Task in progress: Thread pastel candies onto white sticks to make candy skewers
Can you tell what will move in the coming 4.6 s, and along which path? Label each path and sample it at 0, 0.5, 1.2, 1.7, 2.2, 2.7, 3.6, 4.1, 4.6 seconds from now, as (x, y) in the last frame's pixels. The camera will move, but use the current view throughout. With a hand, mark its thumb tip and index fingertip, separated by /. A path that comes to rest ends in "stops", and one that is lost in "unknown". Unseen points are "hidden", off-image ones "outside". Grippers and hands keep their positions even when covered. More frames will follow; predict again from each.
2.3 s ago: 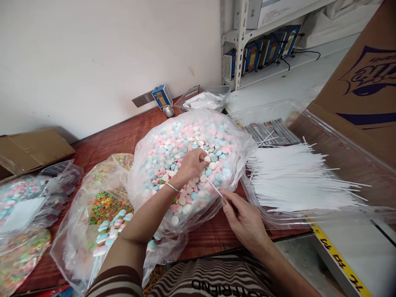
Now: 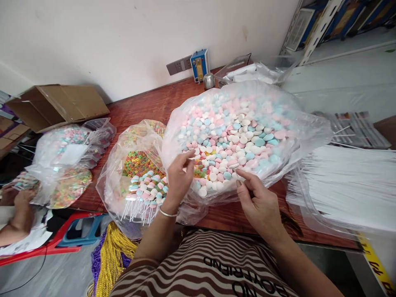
white skewer stick: (238, 175) (227, 177) (214, 182) (215, 179) (215, 184) (215, 183) (220, 179) (237, 175) (239, 175)
pink marshmallow: (235, 167) (223, 170) (209, 174) (209, 171) (209, 174) (210, 175) (217, 173) (234, 168) (236, 167)
green gummy ring: hidden hidden hidden hidden (198, 167) (204, 170) (213, 168) (231, 163) (232, 163)
left hand: (198, 162)/(200, 153) (196, 162)/(200, 161) (202, 165)/(200, 166) (198, 165)/(201, 161) (199, 170)/(201, 168) (205, 169)/(203, 167) (200, 158)/(216, 161) (208, 150)/(210, 152) (211, 142)/(212, 147)
right hand: (238, 183)/(233, 172) (229, 183)/(224, 173) (217, 188)/(209, 180) (217, 184)/(211, 176) (217, 188)/(211, 181) (218, 188)/(212, 181) (223, 182)/(219, 184) (239, 179)/(235, 180) (240, 179)/(237, 179)

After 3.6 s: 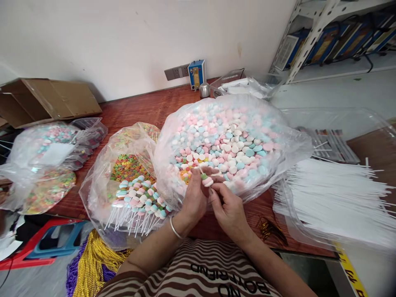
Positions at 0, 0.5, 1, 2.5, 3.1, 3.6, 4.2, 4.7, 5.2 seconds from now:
white skewer stick: (210, 188) (227, 184) (229, 184) (226, 181) (222, 184) (221, 185) (221, 184) (218, 184) (217, 184)
pink marshmallow: (208, 181) (225, 177) (226, 176) (223, 174) (219, 179) (219, 178) (219, 178) (216, 178) (215, 178)
green gummy ring: (204, 176) (222, 172) (223, 172) (220, 168) (216, 174) (215, 174) (216, 172) (213, 173) (212, 173)
white and pink marshmallow: hidden hidden hidden (208, 151) (211, 163) (213, 169) (214, 168) (211, 169) (210, 169)
left hand: (192, 166)/(208, 169) (201, 157)/(203, 159) (204, 149)/(205, 154) (210, 154)/(210, 148) (215, 167)/(214, 160) (213, 173)/(217, 169) (182, 168)/(186, 169) (188, 165)/(192, 166) (190, 172)/(192, 175)
right hand: (213, 191)/(209, 193) (229, 188)/(225, 189) (230, 189)/(227, 188) (227, 187)/(225, 182) (224, 190)/(222, 189) (221, 188)/(219, 189) (220, 185)/(221, 189) (218, 186)/(218, 189) (217, 186)/(217, 190)

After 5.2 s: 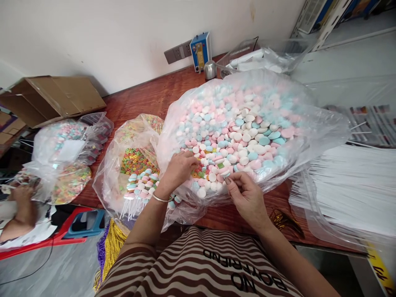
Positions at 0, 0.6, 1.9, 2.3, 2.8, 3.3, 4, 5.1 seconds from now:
white skewer stick: (226, 177) (217, 184) (215, 187) (214, 186) (213, 185) (224, 179) (254, 171) (237, 177)
pink marshmallow: (224, 172) (214, 179) (212, 181) (211, 181) (210, 178) (222, 173) (253, 165) (235, 170)
green gummy ring: (220, 166) (211, 174) (208, 176) (207, 177) (207, 172) (219, 168) (250, 159) (233, 166)
white and pink marshmallow: (218, 162) (208, 169) (205, 171) (204, 172) (205, 167) (216, 162) (248, 154) (230, 160)
yellow gummy ring: hidden (203, 165) (200, 167) (200, 167) (206, 162) (212, 157) (245, 146) (225, 155)
left hand: (196, 165)/(199, 167) (205, 166)/(203, 164) (200, 164)/(197, 164) (203, 163)/(202, 165) (206, 153)/(207, 156) unknown
right hand: (227, 180)/(227, 184) (219, 186)/(219, 190) (218, 189)/(217, 192) (217, 189)/(215, 191) (217, 190)/(210, 183) (226, 183)/(222, 186) (254, 177)/(249, 181) (241, 183)/(239, 188)

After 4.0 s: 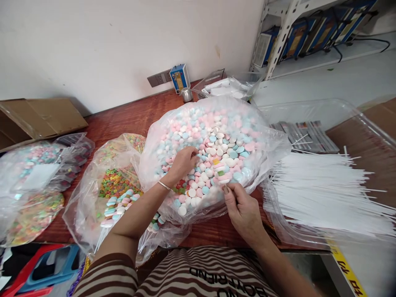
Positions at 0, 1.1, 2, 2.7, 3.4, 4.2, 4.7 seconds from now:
white skewer stick: (226, 184) (213, 191) (212, 191) (212, 191) (199, 194) (199, 201) (193, 201)
pink marshmallow: (224, 178) (211, 184) (210, 185) (210, 185) (197, 189) (197, 198) (190, 198)
green gummy ring: (222, 173) (208, 180) (207, 181) (207, 181) (194, 184) hidden hidden
white and pink marshmallow: (219, 168) (206, 175) (204, 177) (205, 176) (191, 179) hidden hidden
yellow gummy ring: (216, 162) (201, 170) (199, 171) (201, 172) hidden hidden hidden
blue marshmallow: hidden (196, 164) (194, 163) (199, 166) (186, 170) hidden hidden
left hand: (197, 157)/(199, 156) (201, 170)/(200, 160) (195, 164)/(194, 159) (199, 172)/(200, 165) (186, 162)/(187, 165) (182, 173)/(191, 184) (172, 174)/(183, 181)
right hand: (226, 190)/(223, 193) (216, 196)/(215, 201) (215, 197)/(214, 203) (213, 194)/(214, 203) (201, 198)/(198, 198) (201, 202)/(199, 209) (196, 204)/(195, 207)

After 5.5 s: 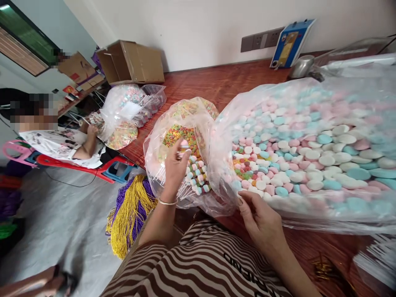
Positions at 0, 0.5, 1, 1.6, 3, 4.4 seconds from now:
white skewer stick: hidden hidden hidden outside outside (351, 210)
left hand: (191, 152)/(186, 141) (181, 157)/(175, 148) (235, 155)/(237, 146) (268, 178)/(273, 174) (283, 158)/(281, 159) (325, 148)/(323, 142)
right hand: (240, 200)/(237, 195) (277, 217)/(267, 213) outside outside (389, 229)/(392, 205) (353, 220)/(331, 200)

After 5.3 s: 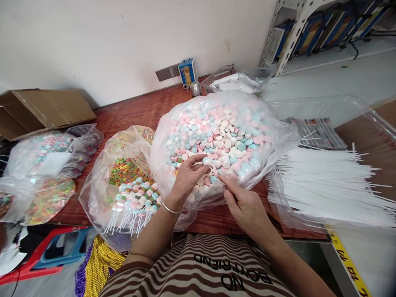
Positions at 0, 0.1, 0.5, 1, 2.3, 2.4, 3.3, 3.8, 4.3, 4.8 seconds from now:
white skewer stick: (216, 173) (215, 174) (216, 176) (218, 183) (210, 182) (210, 183) (203, 188) (207, 186) (206, 189) (205, 189)
blue and white marshmallow: (207, 162) (207, 162) (209, 167) (213, 178) (205, 177) (205, 177) (198, 182) (202, 180) (201, 183) (200, 183)
left hand: (212, 167)/(208, 156) (213, 168)/(208, 158) (215, 171)/(212, 164) (204, 182)/(205, 165) (175, 166)/(179, 160) (176, 167)/(181, 163) (190, 177)/(194, 174) (191, 180)/(192, 181) (189, 173)/(189, 169) (195, 177)/(194, 173)
right hand: (225, 189)/(216, 174) (225, 188)/(216, 174) (222, 189)/(215, 173) (218, 185)/(216, 185) (210, 186)/(208, 185) (210, 186)/(208, 185) (205, 191)/(203, 193) (209, 189)/(207, 190) (208, 192)/(206, 194) (206, 192)/(204, 195)

